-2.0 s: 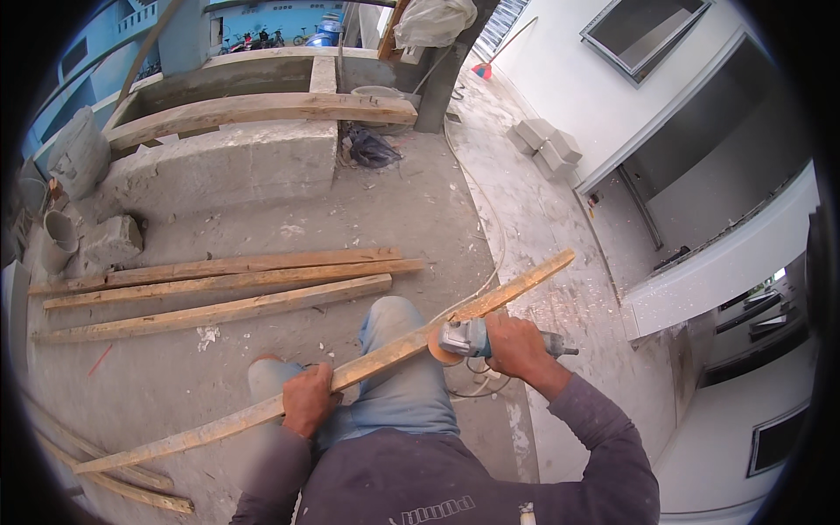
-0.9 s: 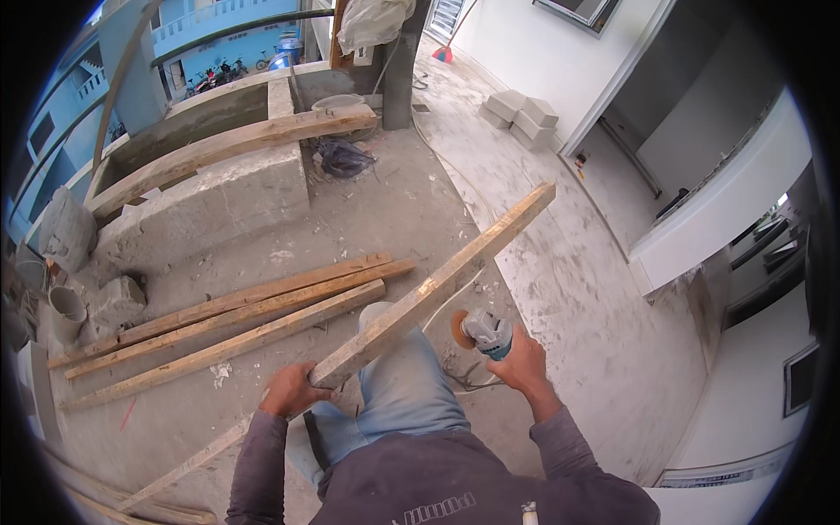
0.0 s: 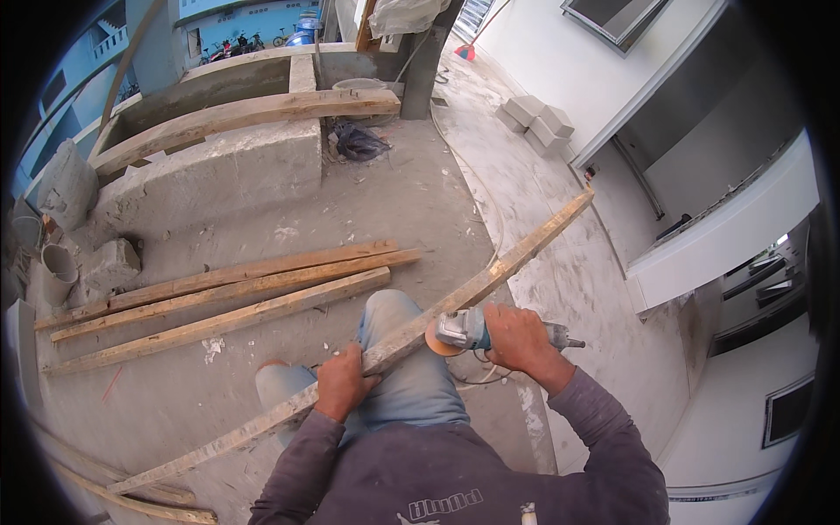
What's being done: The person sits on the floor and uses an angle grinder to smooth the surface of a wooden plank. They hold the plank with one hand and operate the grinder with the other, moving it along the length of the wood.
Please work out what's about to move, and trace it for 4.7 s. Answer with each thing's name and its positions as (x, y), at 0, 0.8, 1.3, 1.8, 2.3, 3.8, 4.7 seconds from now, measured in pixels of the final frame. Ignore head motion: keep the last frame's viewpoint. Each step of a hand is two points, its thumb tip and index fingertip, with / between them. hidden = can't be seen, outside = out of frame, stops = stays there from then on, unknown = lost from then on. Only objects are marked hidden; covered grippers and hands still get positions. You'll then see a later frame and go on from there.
long wooden plank: (378, 357) (376, 361) (373, 347) (350, 346) (345, 343) (380, 346) (354, 358)
teal angle grinder: (486, 331) (458, 337) (500, 332) (512, 363) (507, 359) (509, 338) (486, 341)
left hand: (377, 378)/(357, 355) (379, 378)/(360, 358) (348, 388)/(330, 355) (288, 414)/(273, 385) (269, 422)/(254, 399) (323, 394)/(309, 369) (326, 391)/(316, 365)
right hand: (491, 348)/(495, 322) (470, 347)/(464, 326) (498, 353)/(510, 327) (501, 381)/(522, 359) (497, 375)/(519, 356) (505, 354)/(520, 332) (487, 358)/(499, 332)

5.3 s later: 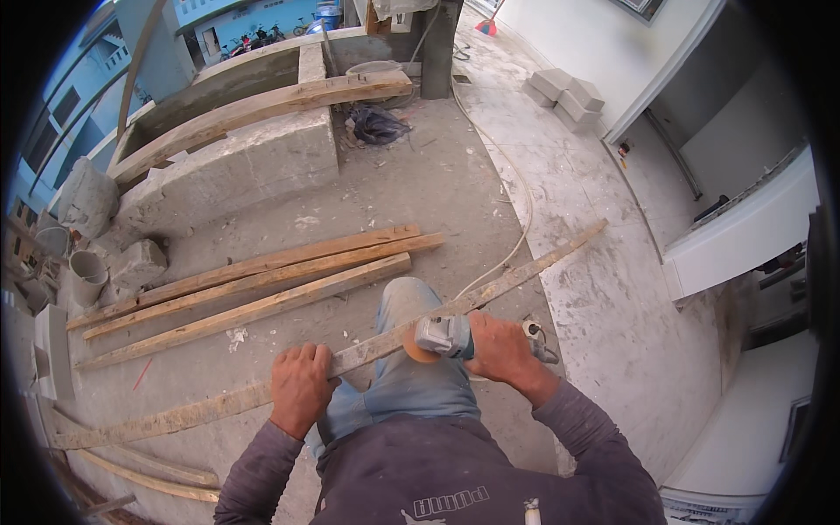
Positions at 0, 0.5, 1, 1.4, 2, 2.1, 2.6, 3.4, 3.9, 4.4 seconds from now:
long wooden plank: (349, 358) (348, 382) (362, 379) (388, 363) (395, 367) (396, 366) (396, 364) stops
teal angle grinder: (467, 339) (487, 350) (462, 361) (500, 344) (537, 310) (537, 311) (539, 313) (534, 318) (557, 314) (562, 296)
left hand: (335, 381)/(324, 364) (321, 408)/(317, 386) (319, 411)/(318, 397) (312, 412)/(311, 399) (312, 413)/(312, 405) (312, 413)/(312, 404) (313, 412)/(309, 400) (307, 410)/(307, 401) (306, 412)/(305, 403) (304, 417)/(301, 400)
right hand: (465, 357)/(475, 328) (487, 370)/(494, 337) (468, 375)/(468, 347) (504, 364)/(513, 332) (538, 333)/(552, 309) (537, 331)/(551, 312) (540, 334)/(556, 313) (536, 339)/(548, 319) (546, 333)/(572, 318) (560, 315)/(576, 297)

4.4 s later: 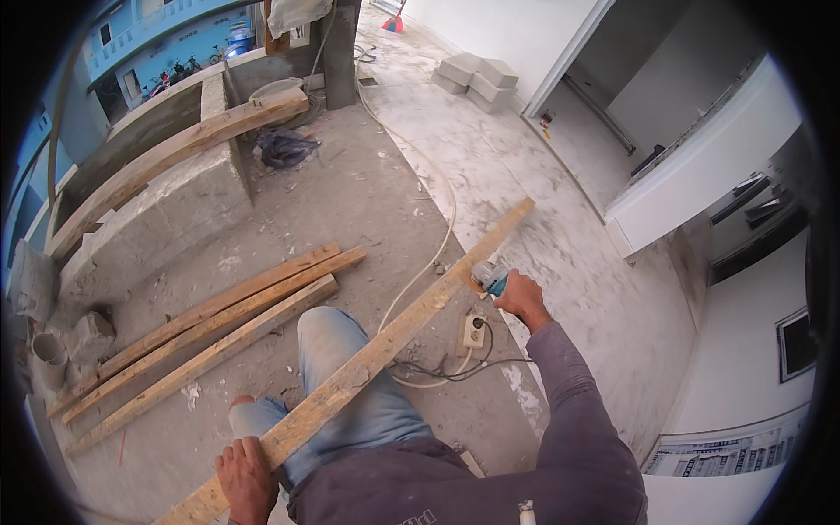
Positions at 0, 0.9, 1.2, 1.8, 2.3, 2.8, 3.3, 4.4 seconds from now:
long wooden plank: (339, 390) (327, 391) (339, 357) (348, 363) (347, 364) (343, 364) (345, 349) (372, 328)
teal angle grinder: (497, 283) (515, 306) (502, 333) (467, 307) (462, 317) (483, 312) (482, 361) (470, 340)
left hand: (263, 465)/(254, 450) (271, 464)/(256, 434) (306, 414)/(291, 382) (327, 409)/(310, 381) (325, 409)/(311, 384) (319, 423)/(297, 387) (210, 484)/(189, 452) (324, 404)/(302, 357)
right hand: (499, 304)/(513, 282) (503, 317)/(518, 306) (489, 346)/(505, 326) (471, 328)/(481, 301) (467, 335)/(476, 310) (478, 333)/(498, 311) (468, 373)/(485, 364) (467, 355)/(485, 331)

